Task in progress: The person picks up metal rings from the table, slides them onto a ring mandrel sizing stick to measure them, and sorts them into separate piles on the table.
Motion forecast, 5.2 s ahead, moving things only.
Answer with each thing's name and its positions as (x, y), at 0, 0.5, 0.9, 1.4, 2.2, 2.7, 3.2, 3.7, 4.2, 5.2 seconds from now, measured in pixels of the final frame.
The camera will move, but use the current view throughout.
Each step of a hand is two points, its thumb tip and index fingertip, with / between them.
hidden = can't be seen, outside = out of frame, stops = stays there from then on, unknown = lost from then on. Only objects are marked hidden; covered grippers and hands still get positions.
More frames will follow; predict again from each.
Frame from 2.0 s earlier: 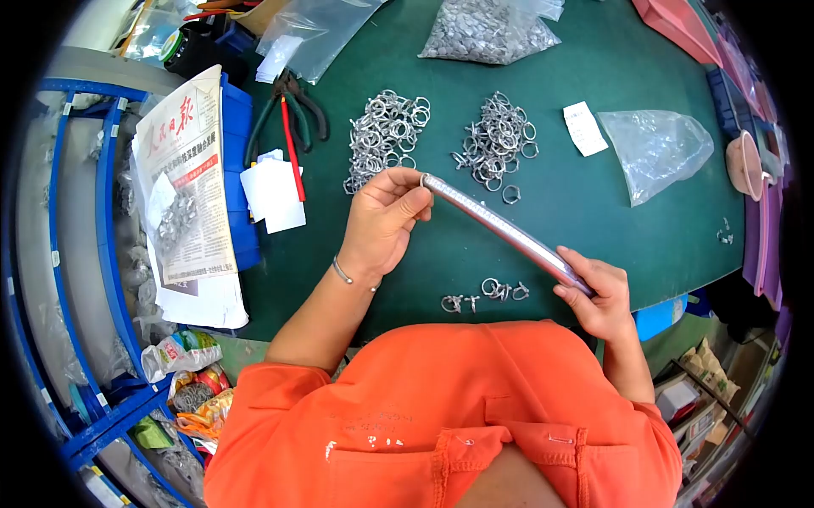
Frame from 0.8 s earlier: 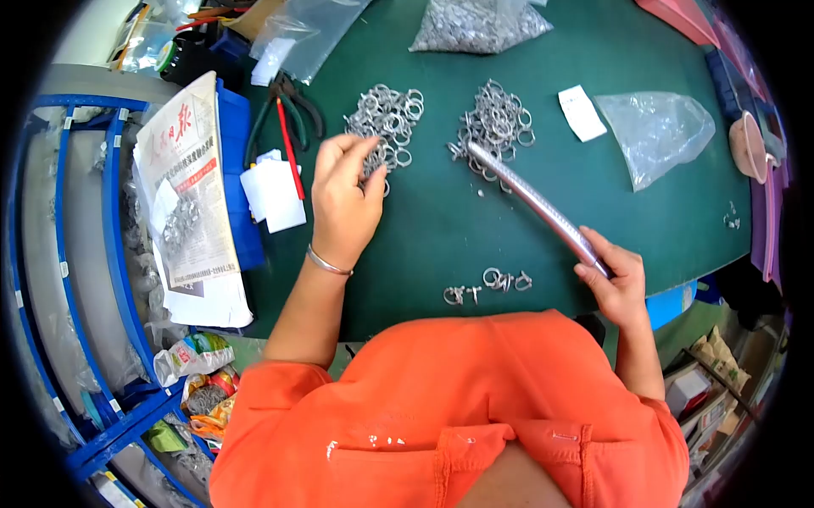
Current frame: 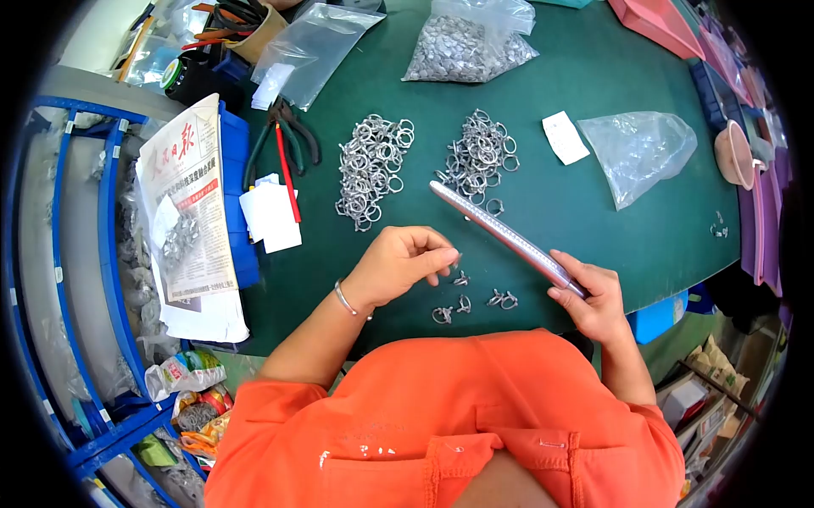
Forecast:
metal ring mandrel sizing stick: (510, 236) (482, 247) (461, 255) (515, 228) (490, 250) (460, 255) (532, 222) (527, 222) (504, 240) (494, 243)
silver metal ring: (455, 260) (408, 214) (450, 247) hidden hidden hidden hidden hidden hidden hidden
silver metal ring: (462, 278) (462, 278) (462, 278) (462, 278) (404, 202) (453, 250) (456, 200) hidden hidden hidden
silver metal ring: (496, 297) (496, 297) (496, 297) (496, 297) (496, 297) (496, 297) (496, 297) (496, 288) (409, 196) (417, 202)
left hand: (450, 259)/(451, 263) (425, 232)/(427, 208) (448, 265)/(450, 233) (409, 211)/(408, 200) (399, 213)/(403, 198) (452, 270)/(451, 238) (464, 209)/(459, 188) (495, 300)/(500, 288) (398, 189)/(412, 177) (440, 218)/(441, 198)
right hand: (553, 292)/(555, 253) (541, 295)/(538, 257) (531, 298)/(525, 262) (554, 288)/(559, 247) (543, 298)/(541, 260) (528, 292)/(520, 258) (565, 285)/(570, 245) (562, 284)/(571, 244) (548, 292)/(551, 254) (549, 294)/(547, 255)

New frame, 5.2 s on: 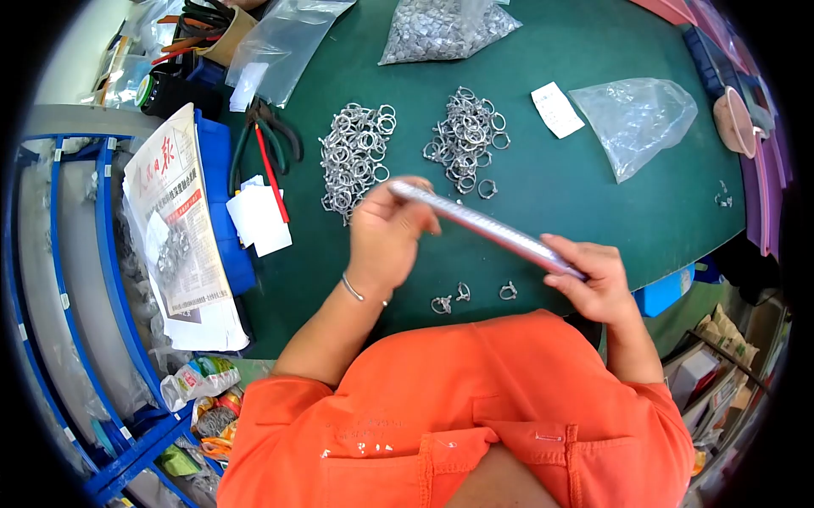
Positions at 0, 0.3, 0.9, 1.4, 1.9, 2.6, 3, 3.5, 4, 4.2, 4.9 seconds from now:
metal ring mandrel sizing stick: (488, 227) (555, 176) (538, 186) (497, 218) (468, 223) (544, 191) (525, 201) (495, 234) (459, 236) (480, 230) (506, 218)
silver metal ring: (509, 292) (509, 292) (464, 218) (409, 173) (462, 218) hidden hidden hidden hidden hidden hidden
silver metal ring: (463, 292) (463, 292) (463, 292) (463, 292) (463, 292) (463, 292) (459, 250) (405, 193) (449, 232) (391, 192) hidden
left hand: (427, 207)/(426, 185) (453, 173)/(453, 146) (467, 219)/(477, 208) (397, 177)/(405, 153) (459, 239)/(460, 189) (477, 213)/(469, 190) (458, 254)/(452, 258) (404, 200)/(408, 174) (452, 258)/(451, 216) (410, 212)/(402, 182) (454, 293)/(454, 284)
right hand: (550, 278)/(546, 237) (586, 250)/(597, 208) (576, 257)/(584, 212) (552, 273)/(552, 232) (537, 273)/(533, 232) (573, 264)/(582, 223) (565, 270)/(573, 226) (554, 285)/(550, 244) (536, 277)/(530, 241) (542, 282)/(540, 241) (554, 279)/(556, 237)

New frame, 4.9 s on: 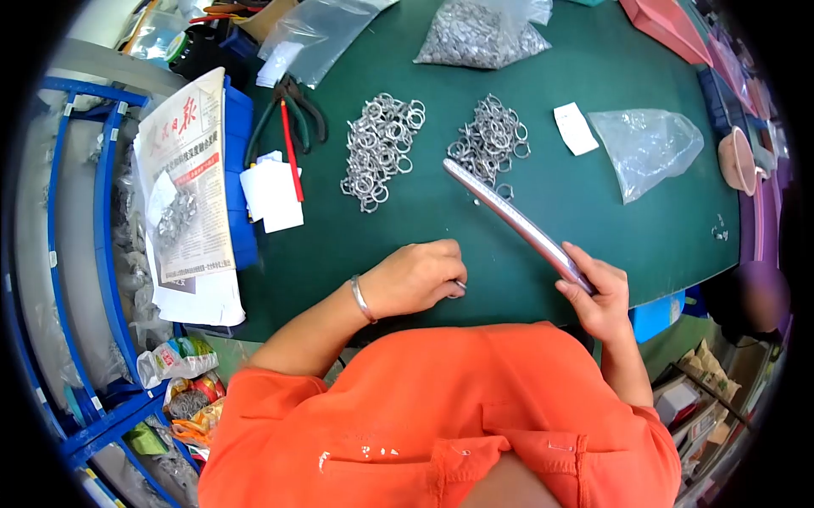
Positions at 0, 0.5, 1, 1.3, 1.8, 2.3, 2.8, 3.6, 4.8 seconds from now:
metal ring mandrel sizing stick: (521, 222) (523, 222) (524, 229) (502, 232) (484, 229) (476, 239) (483, 231) (556, 171) (574, 175)
silver metal ring: (459, 287) (449, 241) (435, 187) (425, 180) (463, 211) (463, 230) (460, 216) (415, 157) hidden
silver metal ring: (454, 292) (459, 264) (472, 256) (472, 256) (472, 256) (472, 256) (472, 256) (472, 256) (490, 262)
left hand: (463, 290)/(464, 281) (455, 273)/(452, 262) (420, 194)/(432, 173) (410, 186)/(412, 156) (453, 223)/(456, 186) (464, 255)/(462, 214) (463, 229)/(457, 200) (386, 148)/(411, 153) (492, 254)/(490, 242)
right hand: (561, 285)/(567, 244) (561, 283)/(568, 242) (564, 289)/(571, 248) (556, 287)/(558, 248) (544, 285)/(548, 244) (544, 287)/(543, 250) (545, 285)/(544, 244) (572, 261)/(574, 222) (580, 260)/(582, 227)

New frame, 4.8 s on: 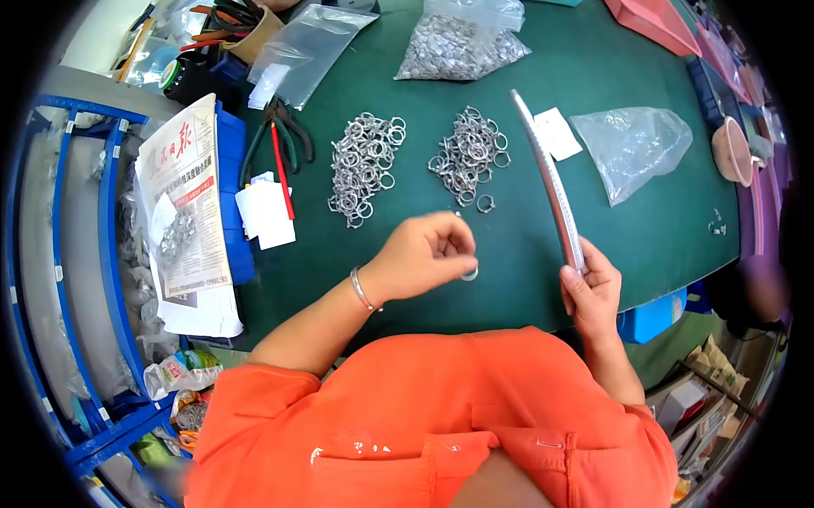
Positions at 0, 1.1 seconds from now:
metal ring mandrel sizing stick: (553, 182) (466, 233)
silver metal ring: (469, 272) (459, 227)
left hand: (470, 264)/(469, 252) (450, 248)/(442, 188)
right hand: (562, 267)/(565, 233) (527, 285)/(527, 246)

